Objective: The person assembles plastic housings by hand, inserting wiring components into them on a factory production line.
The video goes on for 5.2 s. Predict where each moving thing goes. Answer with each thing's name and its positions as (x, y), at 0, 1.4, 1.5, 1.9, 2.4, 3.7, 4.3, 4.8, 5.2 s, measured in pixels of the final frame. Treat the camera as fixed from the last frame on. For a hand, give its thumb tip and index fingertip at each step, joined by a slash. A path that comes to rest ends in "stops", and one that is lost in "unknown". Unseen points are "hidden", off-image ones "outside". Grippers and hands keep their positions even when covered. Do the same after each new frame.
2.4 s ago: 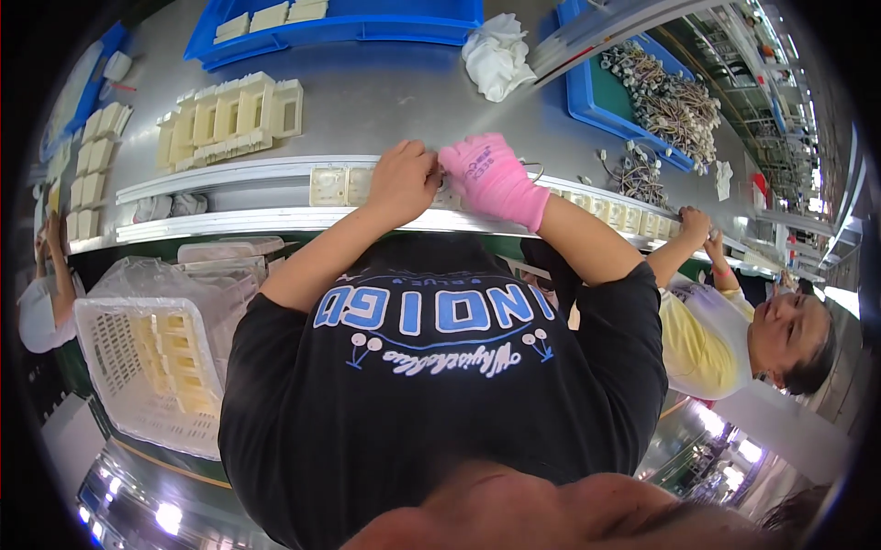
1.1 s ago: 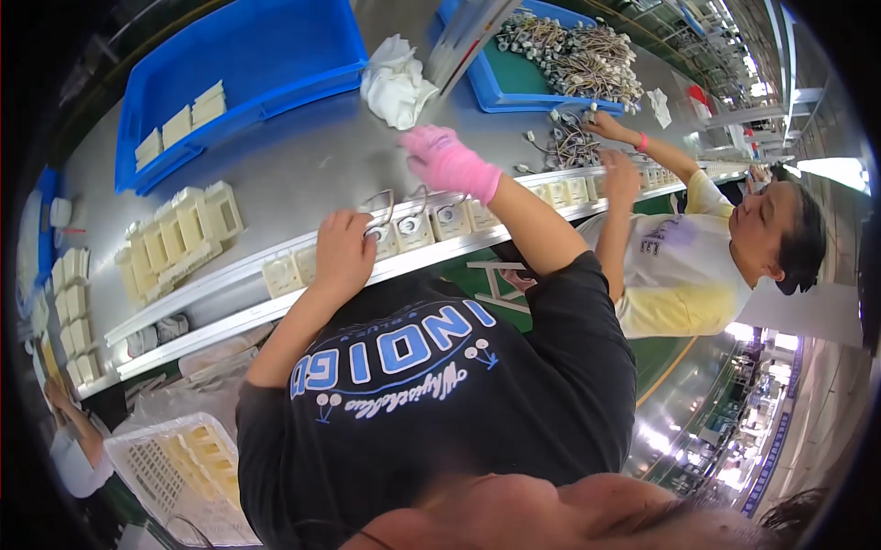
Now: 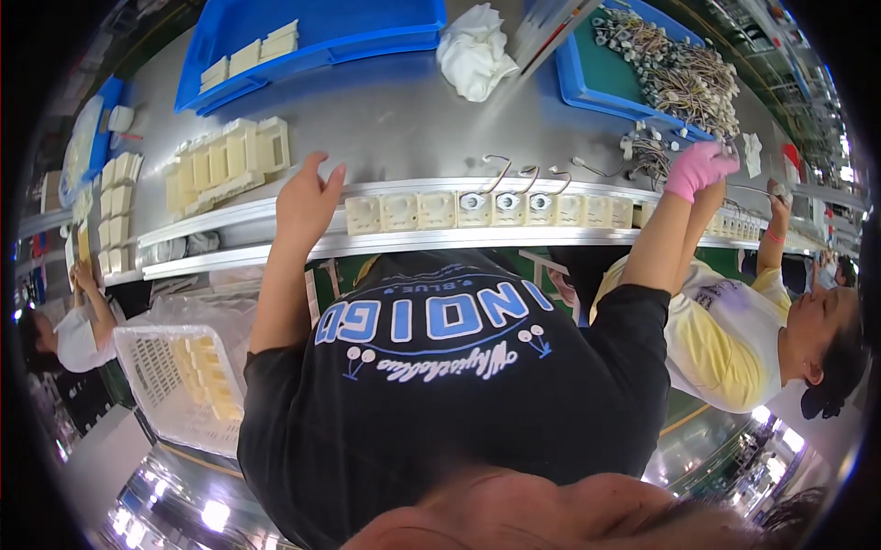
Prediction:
small motor with wire lead: hidden (429, 148) (433, 153) (441, 174) (431, 202) (434, 200) stops
left hand: (342, 169)/(326, 160) (432, 116)/(456, 127) (432, 116)/(446, 137) (431, 165)/(413, 179) (421, 201)/(424, 188) (429, 197)/(426, 190) stops
right hand: (715, 145)/(722, 142) (427, 162)/(431, 141) (430, 156)/(436, 137) (439, 188)/(439, 169) (435, 217)/(441, 198) (454, 203)/(451, 187) (463, 191)/(462, 177) (450, 194)/(464, 181) (446, 195)/(453, 181)

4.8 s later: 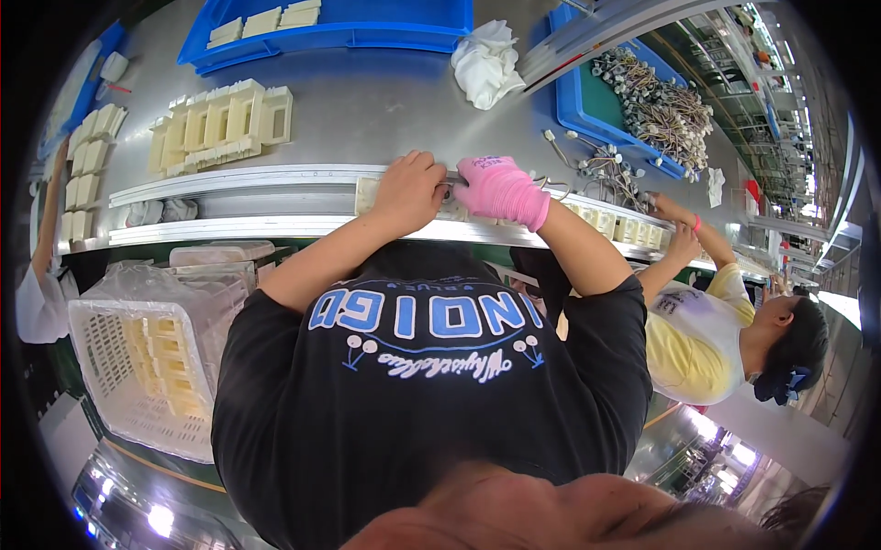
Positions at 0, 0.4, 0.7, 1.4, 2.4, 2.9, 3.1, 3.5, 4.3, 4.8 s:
small motor with wire lead: (450, 191) (450, 191) hidden hidden (483, 199) stops
small motor with wire lead: hidden hidden hidden hidden hidden (569, 125) (568, 97) (455, 144) (444, 190) (445, 189)
left hand: (442, 188)/(438, 181) (441, 187)/(440, 179) (443, 185)/(442, 181) (446, 190)/(446, 181) (403, 172)/(394, 159) (510, 132)/(515, 97) (473, 130)/(472, 138) (453, 115)/(473, 126) (433, 193)/(433, 184) (432, 192)/(434, 181)
right hand: (458, 189)/(469, 179) (454, 189)/(461, 177) (463, 194)/(459, 181) (465, 190)/(466, 182) (645, 139)/(647, 139) (569, 116)/(579, 109) (572, 94)/(577, 76) (448, 156)/(458, 138) (446, 209)/(450, 187) (443, 206)/(449, 195)

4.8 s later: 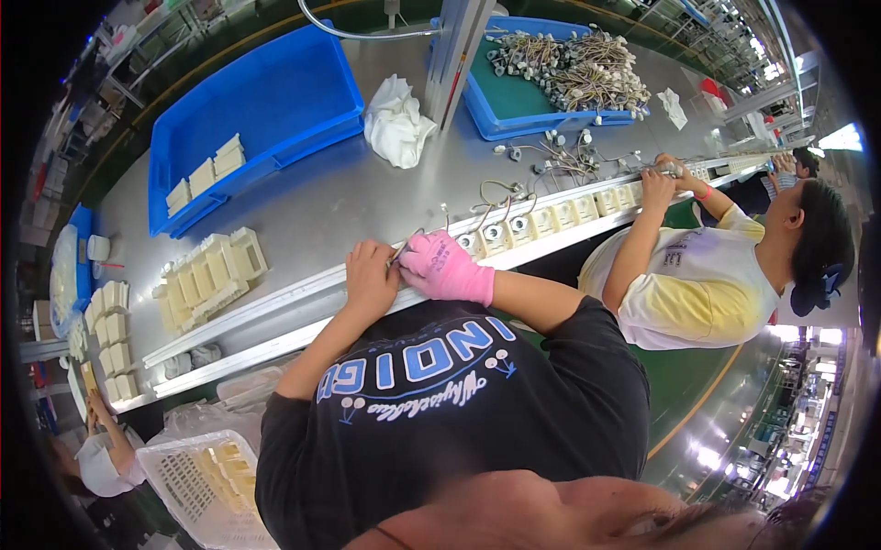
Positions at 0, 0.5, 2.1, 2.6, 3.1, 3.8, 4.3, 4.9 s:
small motor with wire lead: hidden (514, 153) hidden (483, 158) (482, 159) (372, 221) (374, 247) (361, 274)
left hand: (394, 266)/(391, 256) (397, 261)/(392, 255) (407, 263)/(404, 255) (401, 262)/(397, 244) (371, 251)/(372, 237) (348, 201)/(372, 200) (375, 244)/(365, 253) (379, 271)/(375, 261)
right hand: (408, 274)/(408, 263) (415, 261)/(403, 249) (427, 250)/(426, 242) (483, 167)/(484, 159) (470, 168)/(473, 165) (369, 233)/(376, 213) (386, 256)/(387, 240) (392, 284)/(382, 267)

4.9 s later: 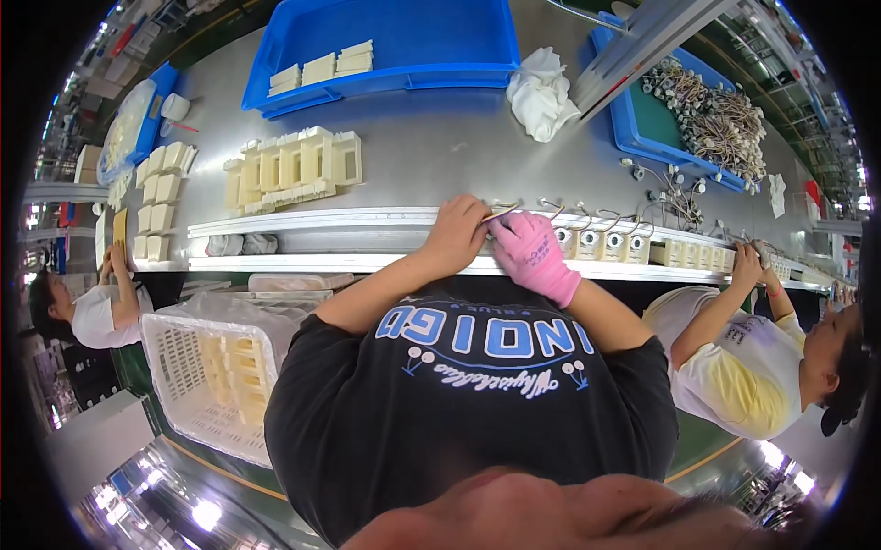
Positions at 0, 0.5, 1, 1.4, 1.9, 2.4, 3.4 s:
small motor with wire lead: (588, 238) (588, 238) hidden hidden hidden hidden (606, 242)
small motor with wire lead: (562, 236) (562, 236) hidden hidden hidden hidden (581, 240)
cream plastic housing: (562, 242) (562, 242) hidden hidden hidden hidden (582, 244)
cream plastic housing: (588, 243) (588, 243) hidden hidden hidden hidden (607, 246)
right hand: (495, 247)/(492, 226) (496, 247)/(498, 236) (508, 238)/(506, 223) (508, 227)/(512, 212) (507, 229)/(505, 218) (515, 232)/(517, 222) (513, 253)/(517, 239)

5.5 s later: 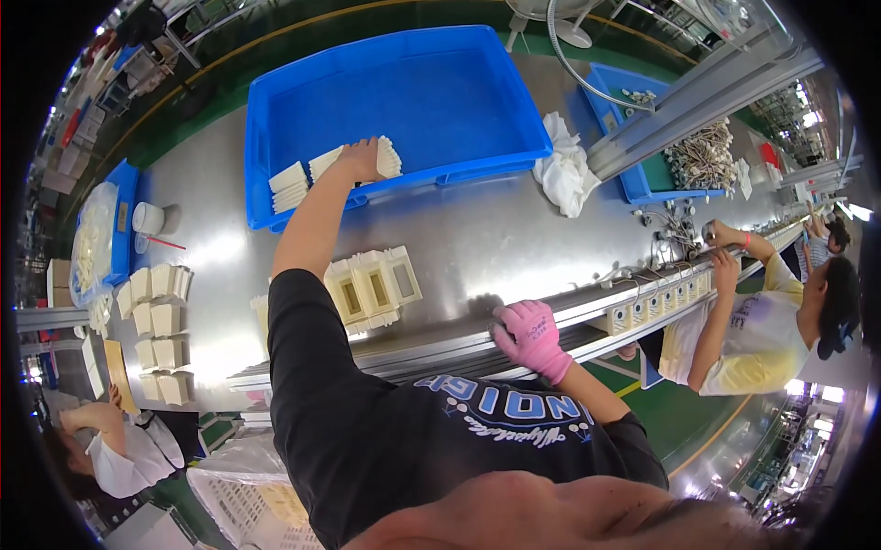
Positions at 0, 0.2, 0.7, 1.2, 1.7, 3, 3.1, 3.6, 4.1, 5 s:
stack of cream plastic flaps: (384, 158) (389, 153) (390, 127) (504, 270) stops
cream plastic housing frame: (402, 275) (402, 275) (402, 275) (402, 275) (402, 275) (487, 258) (492, 257) (497, 258) (500, 268) (579, 321)
cream plastic flap: hidden hidden hidden hidden hidden (517, 263) (506, 265) (498, 271) hidden hidden
left hand: (388, 182)/(375, 138) (391, 174)/(382, 128) (403, 144)/(380, 104) (515, 265)/(515, 258) (367, 247)/(373, 233) (480, 243)/(477, 241) (483, 247)/(483, 244) (475, 252)/(483, 234) (505, 264)/(499, 250) (349, 255)/(345, 235)
right hand: (498, 328)/(501, 313) (497, 325)/(500, 311) (488, 321)/(497, 309) (492, 252)/(503, 232) (513, 242)/(516, 235) (527, 260)/(521, 261) (513, 264)/(509, 261) (505, 277)/(516, 247) (523, 285)/(515, 248) (570, 302)/(572, 279)

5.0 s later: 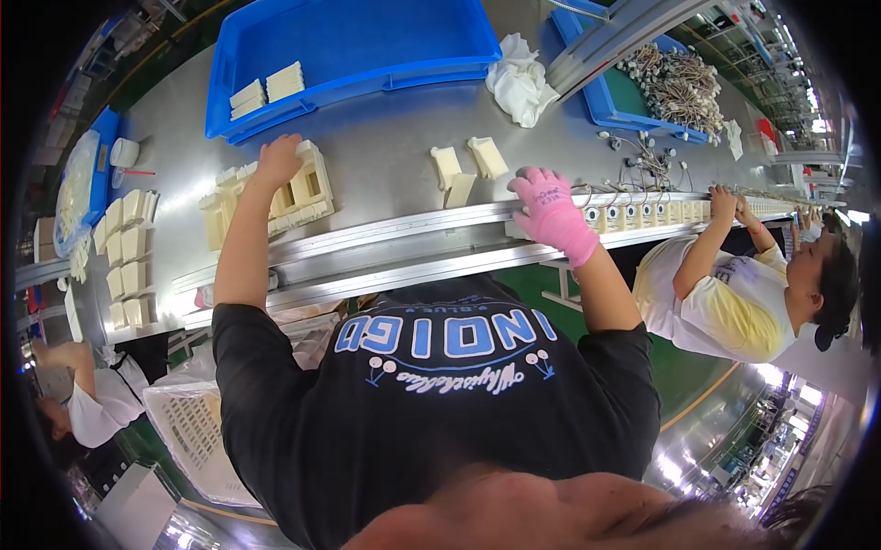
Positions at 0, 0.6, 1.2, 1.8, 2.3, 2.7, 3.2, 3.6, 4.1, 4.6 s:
cream plastic housing frame: (527, 227) (582, 221) stops
cream plastic housing frame: (311, 179) (399, 149) (421, 143) (430, 154) (484, 237) (554, 228) stops
cream plastic housing frame: (282, 197) (282, 197) (282, 197) (282, 197) (282, 197) (317, 191) (377, 147) (442, 146) (441, 128) (440, 140)
cream plastic flap: (487, 157) (486, 154) (428, 152) hidden hidden hidden hidden hidden hidden hidden
cream plastic flap: hidden hidden hidden hidden (488, 157) (488, 157) (483, 151) (436, 151) stops
left hand: (298, 162)/(296, 144) (402, 134)/(407, 124) (411, 138)/(422, 129) (434, 149)/(437, 143) (360, 175)/(381, 161) (320, 197)/(333, 198) (381, 130)/(384, 127) (424, 144)/(429, 137) (411, 137)/(422, 124) (414, 138)/(423, 124)
right hand: (516, 205)/(518, 180) (485, 153)/(499, 139) (434, 156)/(442, 129) (454, 163)/(447, 124) (488, 229)/(486, 210) (510, 183)/(508, 164) (482, 159)/(490, 139) (440, 160)/(448, 141) (438, 159)/(447, 123) (440, 162)/(442, 126)

